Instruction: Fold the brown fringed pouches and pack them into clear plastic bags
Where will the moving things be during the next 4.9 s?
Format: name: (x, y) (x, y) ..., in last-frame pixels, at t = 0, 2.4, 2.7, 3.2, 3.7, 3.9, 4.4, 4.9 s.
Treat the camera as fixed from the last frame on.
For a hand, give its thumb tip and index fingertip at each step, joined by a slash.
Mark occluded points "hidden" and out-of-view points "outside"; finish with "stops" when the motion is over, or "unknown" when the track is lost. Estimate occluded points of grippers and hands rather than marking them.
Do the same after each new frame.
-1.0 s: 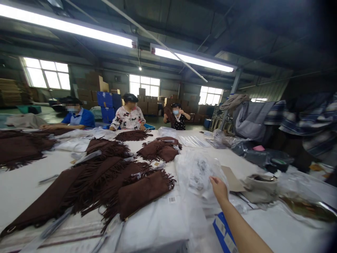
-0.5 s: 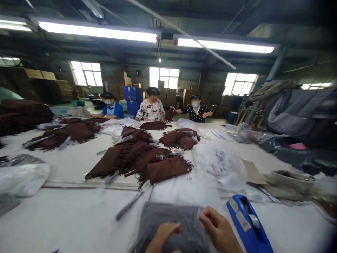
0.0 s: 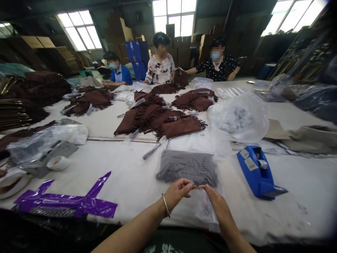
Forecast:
brown pouch in clear plastic bag: (187, 171) (187, 174) (187, 175) (188, 175) (189, 180) (186, 188) (191, 189) (189, 184)
left hand: (194, 189)/(193, 187) (148, 217)/(168, 203) (141, 219)/(163, 206) (146, 210)/(162, 197) (149, 185)/(152, 188) (151, 178)/(150, 184) (182, 178)/(179, 178) (180, 176)/(178, 177)

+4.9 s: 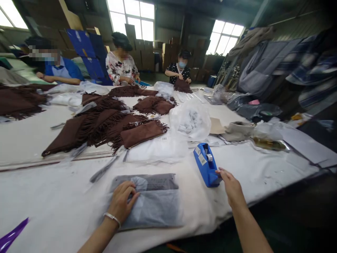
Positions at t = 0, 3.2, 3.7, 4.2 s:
brown pouch in clear plastic bag: (147, 200) hidden hidden (129, 207)

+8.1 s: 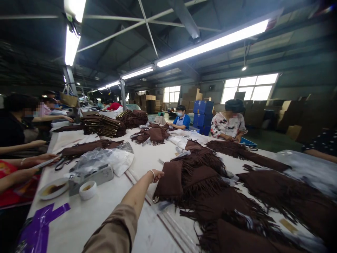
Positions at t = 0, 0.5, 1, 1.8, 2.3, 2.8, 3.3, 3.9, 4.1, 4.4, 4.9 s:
left hand: (162, 174)/(160, 176) (167, 170)/(168, 172) unknown

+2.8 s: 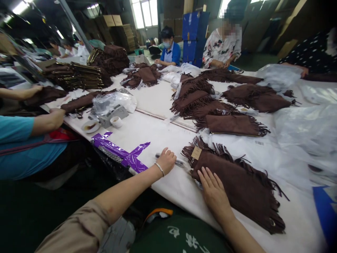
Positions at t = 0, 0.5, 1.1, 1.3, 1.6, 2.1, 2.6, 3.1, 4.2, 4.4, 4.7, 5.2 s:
brown fringed pouch with tag: (234, 184) (237, 184) (236, 184) (236, 183) (236, 183) (239, 193) (238, 192) (236, 197) (231, 197) (232, 196) (236, 204) (234, 199)
left hand: (174, 165)/(177, 162) (205, 194)/(201, 201) (195, 170)/(193, 172) (198, 154)/(194, 154) (199, 161)/(197, 162) (186, 183)/(189, 196) (180, 169)/(179, 166) (200, 189)/(204, 188) (187, 162)/(196, 162) (186, 161)/(194, 158) (217, 193)/(222, 180) (224, 225)/(240, 207)
right hand: (206, 186)/(198, 171) (208, 186)/(199, 176) (210, 196)/(200, 181) (212, 193)/(200, 178) (211, 193)/(201, 180) (223, 214)/(213, 202) (219, 211)/(210, 198) (216, 210)/(208, 196) (207, 217)/(199, 201) (208, 217)/(198, 201) (206, 223)/(199, 206) outside

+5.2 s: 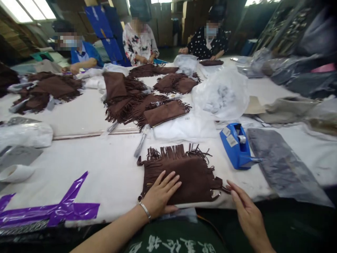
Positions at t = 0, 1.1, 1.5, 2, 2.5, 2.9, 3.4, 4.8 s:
brown fringed pouch with tag: (179, 179) (181, 180) (174, 180) (174, 183) (176, 173) (174, 170) (170, 177) (176, 181)
left hand: (177, 207)/(182, 183) (163, 204)/(182, 189) (173, 208)/(183, 193) (131, 169)/(138, 173) (159, 146)/(164, 155) (164, 153)/(170, 156) (157, 202)/(166, 198) (157, 178)/(160, 177)
right hand: (232, 194)/(228, 185) (231, 162)/(212, 154) (179, 183)/(178, 167) (222, 167)/(213, 169) (185, 147)/(180, 153) (183, 151)/(176, 151) unknown

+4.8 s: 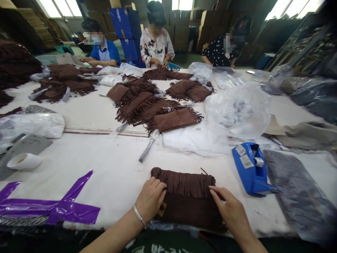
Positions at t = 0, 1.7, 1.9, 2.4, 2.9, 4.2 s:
brown fringed pouch with tag: (184, 199) (183, 187) stops
empty clear plastic bag: hidden (188, 142) (188, 142) (196, 141) (189, 140) (208, 149)
left hand: (164, 191)/(167, 190) (143, 169)/(147, 165) (163, 152)/(166, 149) (184, 140)/(184, 142) (182, 139)/(182, 141) (208, 138)/(205, 137)
right hand: (212, 195)/(209, 190) (232, 186)/(227, 176) (219, 177)/(216, 171) (215, 177)/(211, 172) (194, 141)/(192, 144) (213, 136)/(208, 132)

